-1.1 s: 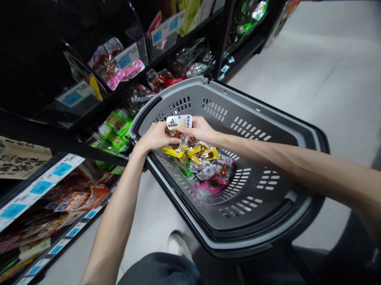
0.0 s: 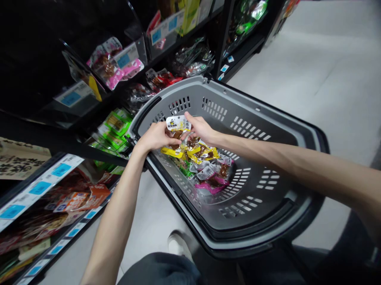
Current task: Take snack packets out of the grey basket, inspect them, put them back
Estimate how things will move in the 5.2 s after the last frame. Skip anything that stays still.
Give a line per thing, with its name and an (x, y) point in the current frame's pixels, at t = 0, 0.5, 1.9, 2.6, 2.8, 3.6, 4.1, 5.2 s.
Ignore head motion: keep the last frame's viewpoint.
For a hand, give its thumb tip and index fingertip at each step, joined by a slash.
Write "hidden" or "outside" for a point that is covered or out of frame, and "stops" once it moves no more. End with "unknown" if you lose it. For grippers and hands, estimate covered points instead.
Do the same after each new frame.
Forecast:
yellow and white snack packet: (176, 135) (176, 135) (180, 138) (178, 129) (179, 125) (175, 121) (177, 129) (177, 130)
left hand: (181, 143)/(175, 134) (182, 144)/(175, 135) (187, 148)/(182, 137) (182, 138)/(178, 124) (182, 131)/(173, 113) (177, 128)/(173, 113) (183, 128)/(177, 122) (184, 130)/(177, 128)
right hand: (184, 108)/(175, 124) (184, 109)/(176, 124) (180, 116)/(181, 128) (185, 105)/(184, 120) (190, 102)/(186, 113) (178, 118)/(181, 110) (177, 124)/(178, 118) (176, 128)/(180, 123)

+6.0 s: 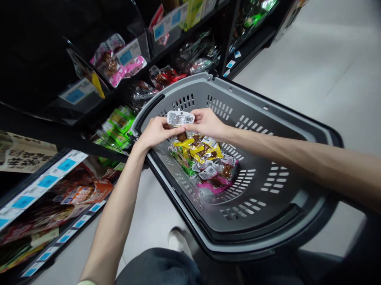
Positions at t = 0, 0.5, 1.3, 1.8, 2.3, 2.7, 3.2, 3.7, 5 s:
yellow and white snack packet: (181, 131) (194, 128) (151, 107) (38, 84) (65, 89) stops
green and white snack packet: hidden hidden hidden hidden hidden hidden (186, 164) (186, 131) (188, 121)
left hand: (185, 131)/(180, 130) (183, 129)/(182, 127) (147, 115)/(147, 107) (44, 70)/(40, 74) (117, 83)/(110, 62) (183, 140)/(186, 136) (182, 144)/(181, 141) (179, 139)/(183, 133) (178, 119)/(182, 111)
right hand: (180, 129)/(185, 122) (190, 119)/(193, 118) (189, 106)/(182, 116) (189, 108)/(184, 115) (186, 127)/(185, 128) (195, 171)/(187, 171) (197, 173)/(192, 174) (194, 125)/(197, 125) (188, 142)/(187, 131)

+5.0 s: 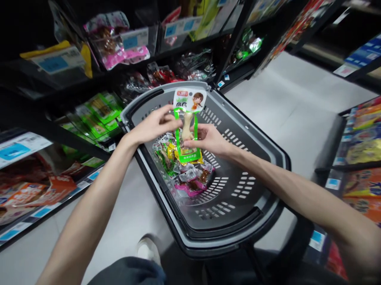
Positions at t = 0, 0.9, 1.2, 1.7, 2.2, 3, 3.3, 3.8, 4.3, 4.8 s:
green and white snack packet: (188, 127) (184, 136) (183, 140) (182, 141) (182, 140) (182, 138) (181, 138) (185, 134) (189, 133) (178, 125)

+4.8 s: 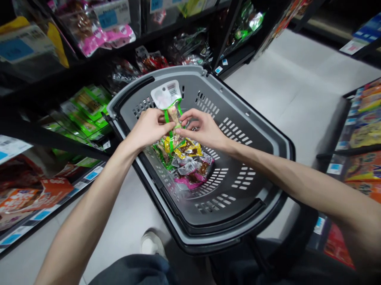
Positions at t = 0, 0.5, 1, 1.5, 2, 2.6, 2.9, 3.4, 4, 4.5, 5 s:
green and white snack packet: (171, 117) (178, 120) (180, 119) (179, 121) (180, 122) (179, 129) (180, 129) (180, 131) (180, 132) (181, 131) (180, 128)
left hand: (179, 126)/(177, 125) (181, 128)/(172, 131) (186, 133)/(182, 121) (183, 133)/(181, 123) (181, 133)/(181, 124) (180, 136)/(179, 128) (180, 137)/(179, 129) (179, 137)/(179, 130) (183, 137)/(176, 133) (185, 133)/(172, 138) (191, 137)/(184, 138)
right hand: (178, 133)/(181, 123) (181, 126)/(185, 121) (182, 126)/(186, 119) (181, 130)/(181, 116) (181, 131)/(179, 117) (181, 129)/(181, 121) (180, 132)/(181, 123) (180, 131)/(181, 124) (180, 127)/(180, 124) (183, 125)/(179, 121) (188, 127)/(179, 120)

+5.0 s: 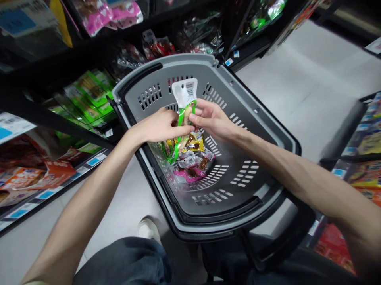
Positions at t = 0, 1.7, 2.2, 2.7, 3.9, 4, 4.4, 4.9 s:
green and white snack packet: (183, 119) (180, 129) (179, 133) (180, 125) (184, 112) stops
left hand: (194, 129)/(187, 130) (189, 138)/(187, 137) unknown
right hand: (191, 117)/(182, 110) (181, 132)/(176, 125) (181, 137)/(176, 128) (182, 128)/(179, 122) (187, 122)/(183, 109) stops

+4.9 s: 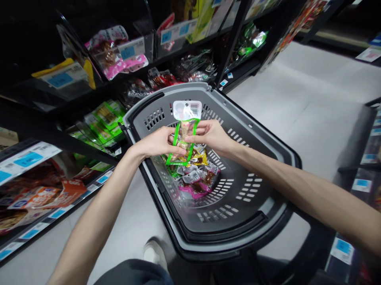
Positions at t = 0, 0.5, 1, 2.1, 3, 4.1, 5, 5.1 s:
green and white snack packet: (184, 133) (183, 132) (182, 131) (194, 127) (161, 124) hidden hidden hidden
left hand: (187, 155)/(186, 145) (187, 155)/(186, 144) (188, 151)/(187, 140) (186, 134)/(189, 123) (161, 136)/(168, 129) unknown
right hand: (185, 141)/(183, 130) (185, 139)/(182, 128) (185, 138)/(184, 126) (194, 119)/(190, 117) (187, 118)/(179, 118) (201, 112)/(196, 116) unknown

